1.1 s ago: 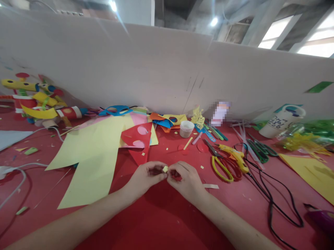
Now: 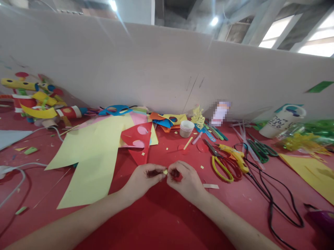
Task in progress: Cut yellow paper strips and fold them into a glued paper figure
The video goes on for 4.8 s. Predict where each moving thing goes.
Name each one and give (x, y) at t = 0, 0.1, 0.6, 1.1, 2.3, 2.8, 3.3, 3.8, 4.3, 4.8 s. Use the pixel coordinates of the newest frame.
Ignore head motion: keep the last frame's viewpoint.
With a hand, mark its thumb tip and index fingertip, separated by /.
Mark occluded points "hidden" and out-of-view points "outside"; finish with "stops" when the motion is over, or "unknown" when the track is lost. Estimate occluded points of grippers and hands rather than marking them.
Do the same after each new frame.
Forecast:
left hand: (166, 177)/(168, 172) (165, 176)/(168, 171) (165, 175)/(165, 167) (163, 171)/(165, 166) (167, 177)/(168, 171) (164, 173)/(164, 169) (164, 172)/(165, 168) (164, 175)/(166, 171) (164, 173)/(166, 169) (165, 174)/(166, 167)

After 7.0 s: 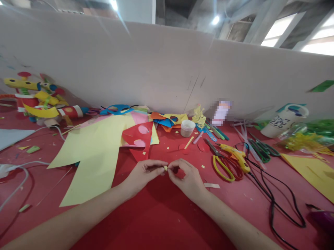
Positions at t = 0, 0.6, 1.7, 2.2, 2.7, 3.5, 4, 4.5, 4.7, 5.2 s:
left hand: (165, 171)/(168, 165) (166, 175)/(169, 170) (164, 167)/(164, 164) (166, 169)/(165, 169) (166, 172)/(167, 171) (165, 170)/(166, 166) (166, 172)/(166, 171) (165, 176)/(164, 176) (166, 174)/(165, 175) (165, 167)/(164, 165)
right hand: (171, 170)/(169, 170) (173, 173)/(170, 177) (170, 166)/(170, 166) (171, 171)/(169, 171) (172, 172)/(168, 175) (172, 170)/(169, 170) (174, 173)/(171, 173) (171, 176)/(169, 175) (171, 175)/(169, 174) (184, 152)/(182, 154)

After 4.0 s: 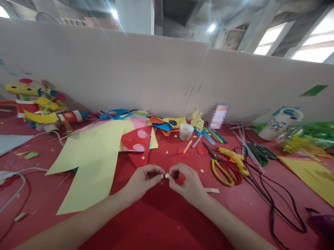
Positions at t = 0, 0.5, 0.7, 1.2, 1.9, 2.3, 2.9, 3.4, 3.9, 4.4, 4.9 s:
small folded yellow paper piece: (167, 176) (165, 179) (166, 179) (164, 171) (167, 169) (184, 163) (184, 165) stops
yellow hot glue gun: (235, 158) (235, 158) (235, 158) (235, 158) (235, 158) (232, 150) (230, 143) (227, 133) (201, 147) (199, 148) (198, 149)
thin yellow paper stick: (187, 147) (187, 147) (187, 147) (187, 147) (187, 147) (187, 147) (187, 147) (186, 145) (174, 141) (173, 144) (172, 145)
left hand: (165, 177)/(165, 176) (165, 181)/(164, 181) (165, 179)/(164, 180) (164, 172)/(164, 170) (167, 172)/(167, 170) (183, 164)/(183, 163) (182, 162)/(185, 160) (186, 142)/(186, 140) (176, 137)/(175, 137) stops
right hand: (173, 178)/(171, 178) (171, 181)/(169, 180) (171, 180)/(169, 179) (183, 157)/(181, 158) (220, 167)/(219, 163) (226, 152)/(231, 156) unknown

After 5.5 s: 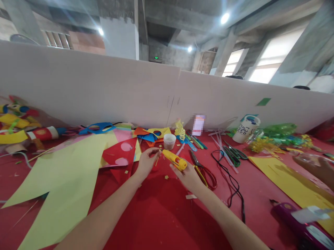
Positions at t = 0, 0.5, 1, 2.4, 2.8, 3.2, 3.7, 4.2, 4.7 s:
small folded yellow paper piece: (166, 177) (166, 177) (166, 177) (166, 177) (166, 177) (166, 177) (173, 162) (173, 159) (173, 159)
yellow hot glue gun: (175, 160) (175, 160) (176, 160) (208, 146) (215, 159) stops
thin yellow paper stick: (158, 158) (158, 159) (158, 159) (158, 157) (160, 156) (160, 158) (162, 159) (169, 164) (169, 164)
left hand: (161, 152)/(161, 151) (161, 153)/(161, 151) (162, 153)/(161, 151) (161, 153)/(160, 151) (162, 153)/(162, 151) (162, 154)/(161, 151) (164, 155)/(164, 152) (170, 161)/(171, 158) (171, 162)/(172, 158)
right hand: (172, 165)/(172, 164) (172, 165)/(172, 164) (172, 164)/(172, 164) (201, 148)/(201, 151) (212, 158)/(220, 164) (179, 167)/(178, 166) (172, 165)/(171, 162) (174, 162)/(174, 159) (173, 161)/(176, 159)

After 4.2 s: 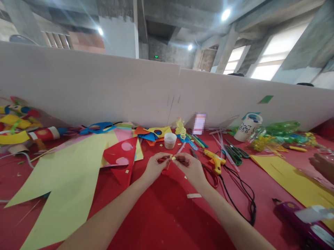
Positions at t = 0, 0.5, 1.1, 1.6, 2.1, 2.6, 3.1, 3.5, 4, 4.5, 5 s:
small folded yellow paper piece: (173, 158) (173, 158) (174, 158) (174, 159) (174, 158) (172, 155) (174, 155) (175, 157) (175, 157) (166, 152) (167, 151)
thin yellow paper stick: (169, 163) (170, 163) (170, 164) (170, 164) (171, 165) (170, 163) (173, 167) (174, 169) (174, 169) (165, 157) (165, 158)
left hand: (170, 161)/(172, 157) (171, 161)/(173, 157) (172, 162)/(173, 159) (171, 162)/(172, 160) (172, 163)/(172, 161) (173, 162)/(172, 160) (175, 164)/(173, 163) (176, 167)/(174, 165) (176, 167)/(174, 165) (166, 156)/(166, 155) (165, 165)/(167, 160)
right hand: (174, 161)/(174, 158) (174, 160)/(177, 158) (174, 160)/(174, 155) (174, 160)/(174, 158) (174, 160)/(175, 157) (178, 156)/(175, 154) (180, 154)/(176, 155) (177, 157)/(175, 158) (176, 157)/(175, 159) (174, 164)/(171, 161) (173, 170)/(169, 169)

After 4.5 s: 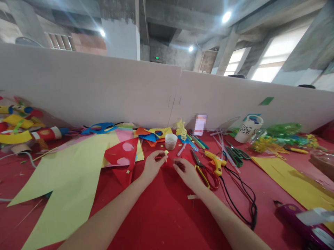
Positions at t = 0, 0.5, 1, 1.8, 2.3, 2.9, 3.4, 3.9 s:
pale yellow paper sheet: (76, 187) (76, 187) (76, 187) (70, 190) (70, 191) (133, 229) (142, 226) (142, 219)
left hand: (167, 157)/(167, 155) (166, 165)/(168, 161) (160, 164)/(165, 157) (101, 165)/(92, 154) (89, 162)/(89, 160) (150, 248)/outside outside unknown
right hand: (175, 165)/(172, 162) (174, 170)/(170, 169) (175, 170)/(172, 170) (169, 174)/(176, 186) (169, 174)/(176, 185) (169, 175)/(177, 186) (164, 198)/(162, 194) (170, 195)/(162, 192)

